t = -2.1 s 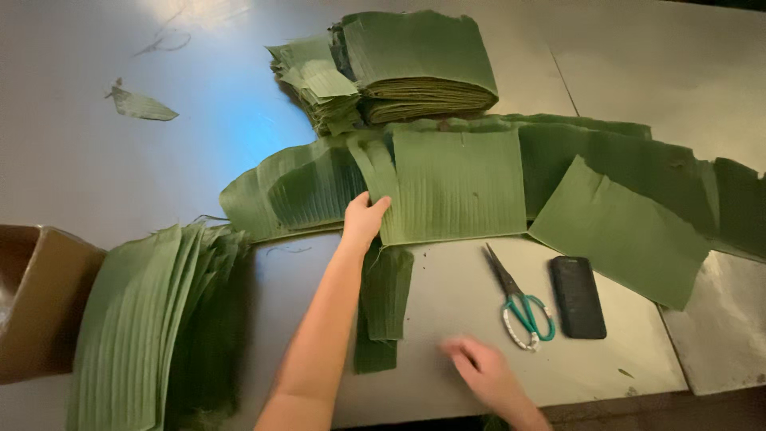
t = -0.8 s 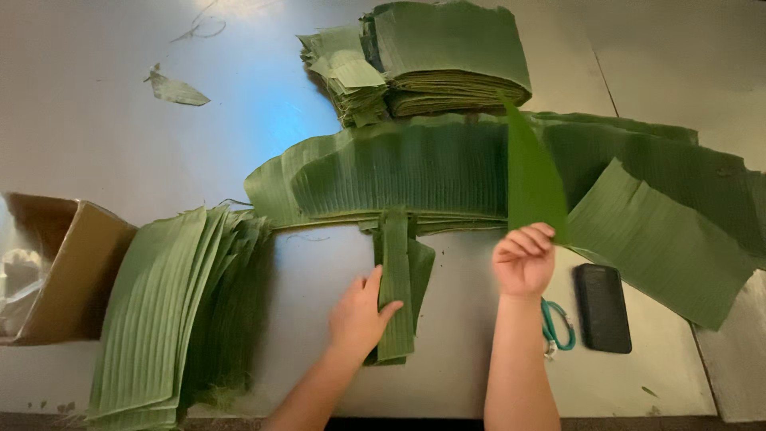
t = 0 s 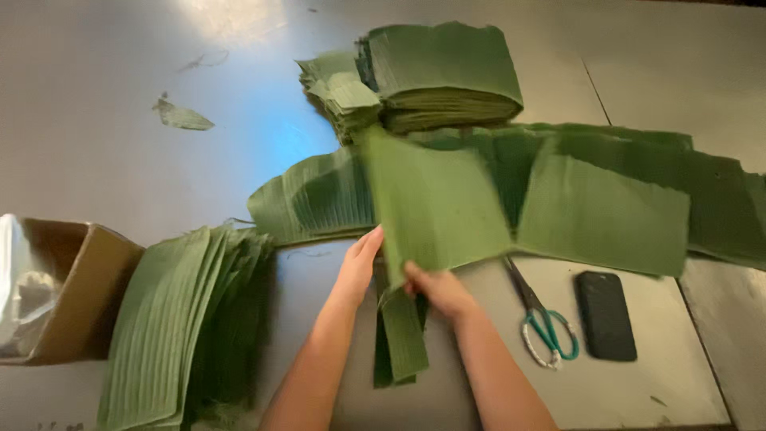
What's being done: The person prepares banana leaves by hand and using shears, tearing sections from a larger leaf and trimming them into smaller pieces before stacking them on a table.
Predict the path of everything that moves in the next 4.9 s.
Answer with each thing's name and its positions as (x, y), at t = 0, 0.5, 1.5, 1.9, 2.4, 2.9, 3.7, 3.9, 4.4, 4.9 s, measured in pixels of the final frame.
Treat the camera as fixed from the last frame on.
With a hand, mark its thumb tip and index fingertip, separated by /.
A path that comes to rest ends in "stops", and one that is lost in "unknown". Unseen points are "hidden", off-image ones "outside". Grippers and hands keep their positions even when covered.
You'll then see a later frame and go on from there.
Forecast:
light green banana leaf section: (437, 210) (396, 222) (390, 235) (391, 220) (145, 330) (155, 326) (161, 330) stops
light green banana leaf section: (602, 213) (602, 213) (602, 213) (602, 213) (602, 213) (602, 213) (602, 213) (602, 213) (439, 214) (443, 205)
light green leaf offcut strip: hidden hidden hidden hidden (481, 203) (481, 206) (380, 223) (374, 248) (375, 237) (356, 255)
left hand: (377, 231)/(388, 227) (362, 237)/(366, 234) (370, 237)/(373, 228) (362, 230)/(373, 226) (249, 310)/(257, 283) (94, 338)/(84, 310) (399, 270)/(391, 256) (383, 244)/(397, 238) (365, 237)/(385, 237) (327, 239)/(336, 238)
right hand: (408, 268)/(410, 286) (432, 255)/(430, 258) (378, 297)/(382, 287) (439, 254)/(430, 265) (530, 242)/(515, 250) (511, 245)/(499, 253) (412, 283)/(406, 284) (437, 262)/(420, 267) (430, 270)/(428, 269) (453, 253)/(440, 268)

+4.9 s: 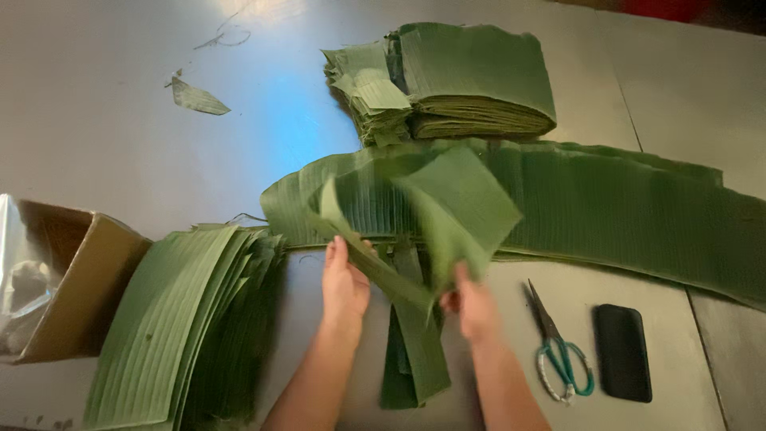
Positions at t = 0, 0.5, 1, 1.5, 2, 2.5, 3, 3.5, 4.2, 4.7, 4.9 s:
light green banana leaf section: (461, 215) (556, 197) (558, 200) (430, 247) (420, 253) (422, 230) (424, 236) (418, 242) (316, 239) (401, 318) (196, 336)
light green leaf offcut strip: (365, 257) (415, 233) (539, 402) hidden hidden hidden hidden hidden hidden hidden hidden
left hand: (337, 240)/(347, 238) (402, 276)/(402, 267) (501, 424)/(513, 414) (394, 257)/(401, 249) (387, 250)/(396, 249) (350, 239)/(354, 237) (357, 237)/(362, 241) (393, 259)/(396, 251) (306, 244)/(318, 225) (351, 375)/(326, 323) (121, 410)/(82, 350)
right hand: (464, 264)/(448, 277) (580, 257)/(568, 253) (606, 239)/(593, 247) (441, 305)/(438, 295) (462, 275)/(451, 266) (500, 302)/(482, 302) (451, 302)/(440, 287) (447, 280)/(449, 267) (542, 371)/(533, 388) (430, 385)/(414, 398) outside

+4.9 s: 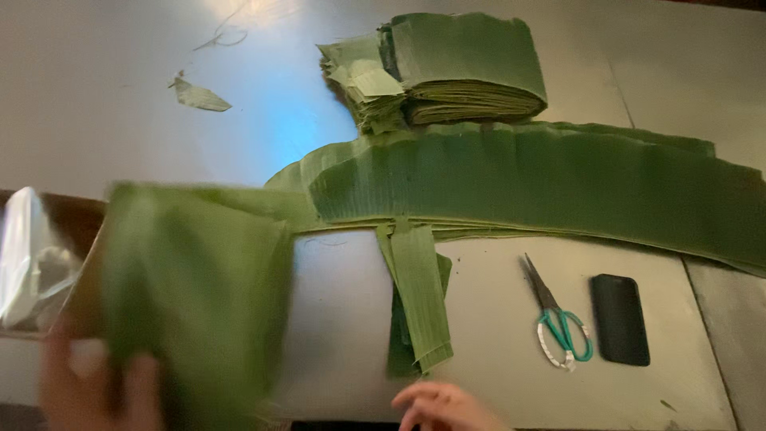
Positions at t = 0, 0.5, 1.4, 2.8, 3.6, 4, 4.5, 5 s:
narrow banana leaf strip: (420, 297) (420, 297) (387, 296) (385, 315) (385, 315) (385, 315) (385, 315) hidden
light green banana leaf section: (197, 299) (160, 297) stops
long dark green banana leaf: (533, 180) (533, 180) (533, 180) (523, 178) (526, 178) (537, 167) (544, 166) (524, 174)
dark green leaf tip offcut: hidden hidden hidden hidden hidden hidden (343, 222) (378, 331)
left hand: (133, 366)/(96, 314) (162, 325)/(106, 299) (368, 334)/(381, 291) (327, 202)/(288, 194) (339, 191)/(324, 190) (366, 227)/(374, 222) (323, 227)/(336, 228) (377, 246)/(381, 238)
right hand: (418, 398)/(401, 404) (446, 329)/(453, 302) (427, 305)/(416, 297) (431, 216)/(433, 208) (387, 260)/(376, 268) (419, 242)/(409, 245) (442, 266)/(441, 269) (377, 276)/(380, 260)

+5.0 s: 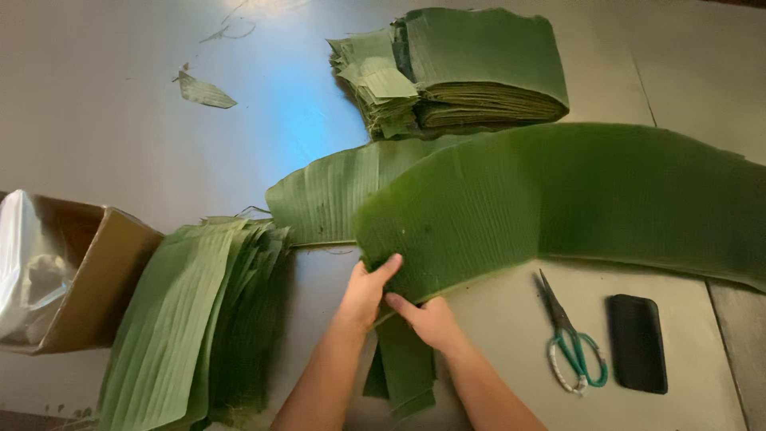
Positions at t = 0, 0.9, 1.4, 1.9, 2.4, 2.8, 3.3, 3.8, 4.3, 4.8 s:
long dark green banana leaf: (563, 198) (646, 215) (568, 213) (551, 227) (620, 225) (550, 234) (550, 223) (624, 221) (528, 223) (520, 215)
dark green leaf offcut strip: hidden (410, 291) (425, 329) stops
bunch of dark green leaf pieces: hidden hidden hidden hidden (319, 237) (368, 255) (373, 264) (365, 244) (378, 258) (387, 270)
left hand: (394, 259)/(397, 250) (394, 292)/(385, 252) (377, 252)/(385, 242) (379, 253)/(385, 245) (320, 235)/(333, 232) (380, 252)/(385, 245) (374, 248)/(384, 243) (367, 244)/(367, 238) (374, 251)/(377, 244) (362, 245)/(371, 239)
right hand: (395, 293)/(397, 275) (664, 307)/(657, 320) (433, 278)/(425, 294) (430, 274)/(424, 279) (519, 280)/(507, 291) (386, 306)/(386, 312) (430, 273)/(429, 283) (513, 282)/(505, 302) (383, 305)/(387, 306) (434, 272)/(425, 284)

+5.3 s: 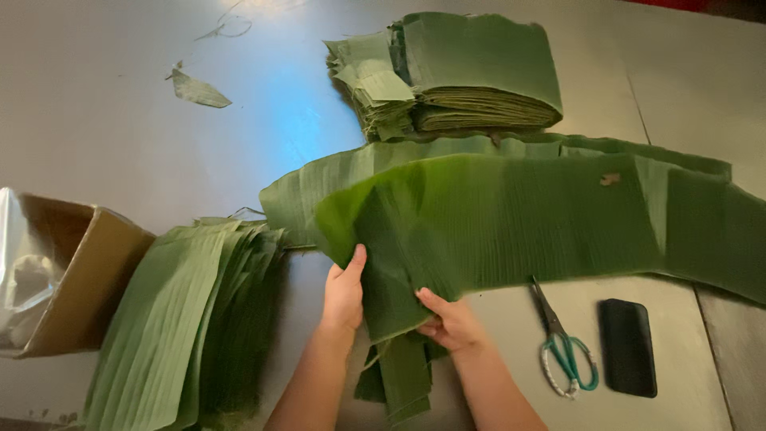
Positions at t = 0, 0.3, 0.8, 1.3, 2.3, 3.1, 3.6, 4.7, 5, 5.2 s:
long dark green banana leaf: (515, 221) (559, 217) (511, 235) (496, 231) (568, 213) (457, 228) (464, 215) (429, 226) (425, 229) (436, 215)
bunch of dark green leaf pieces: (381, 273) (327, 245) (350, 253) (332, 233) (361, 249) (325, 233) (373, 265) (323, 228) (335, 234) (377, 274)
left hand: (358, 247)/(363, 236) (312, 242)/(330, 238) (361, 241)/(362, 245) (350, 239)/(359, 237) (358, 245)/(362, 244) (356, 244)/(357, 240) (347, 240)/(354, 246) (357, 245)/(358, 237) (359, 247)/(366, 242) (353, 243)/(361, 247)
right hand: (429, 286)/(422, 285) (504, 286)/(494, 299) (376, 312)/(385, 313) (419, 274)/(417, 281) (529, 295)/(519, 307) (415, 277)/(416, 289) (437, 273)/(427, 289) (414, 278)/(415, 290) (421, 280)/(416, 291) (439, 275)/(430, 289)

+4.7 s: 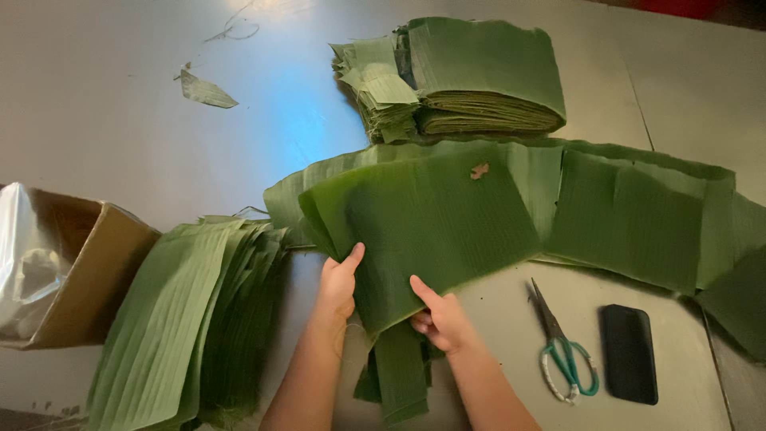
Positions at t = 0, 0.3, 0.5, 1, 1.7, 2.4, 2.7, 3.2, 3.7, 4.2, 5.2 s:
long dark green banana leaf: (431, 227) (426, 230) (438, 216) (475, 198) (425, 221) (421, 239) (430, 224) (458, 209) (406, 235) (397, 245) (403, 246)
bunch of dark green leaf pieces: (326, 227) (337, 234) (378, 274) (362, 249) (332, 225) (339, 230) (377, 273) (372, 254) (325, 221) (335, 224) (329, 220)
left hand: (359, 245)/(360, 238) (361, 247)/(368, 243) (355, 242)/(363, 248) (369, 247)/(369, 241) (371, 249)/(367, 239) (365, 246)/(371, 243) (352, 244)/(365, 244) (367, 246)/(372, 243) (366, 247)/(363, 237) (357, 242)/(363, 241) (336, 241)/(364, 238)
right hand: (416, 279)/(416, 291) (422, 281)/(417, 292) (441, 276)/(431, 290) (438, 287)/(432, 297) (388, 301)/(392, 298) (421, 291)/(416, 295) (452, 292)/(440, 303) (455, 301)/(454, 308) (402, 291)/(399, 287) (420, 285)/(419, 292) (400, 315)/(401, 316)

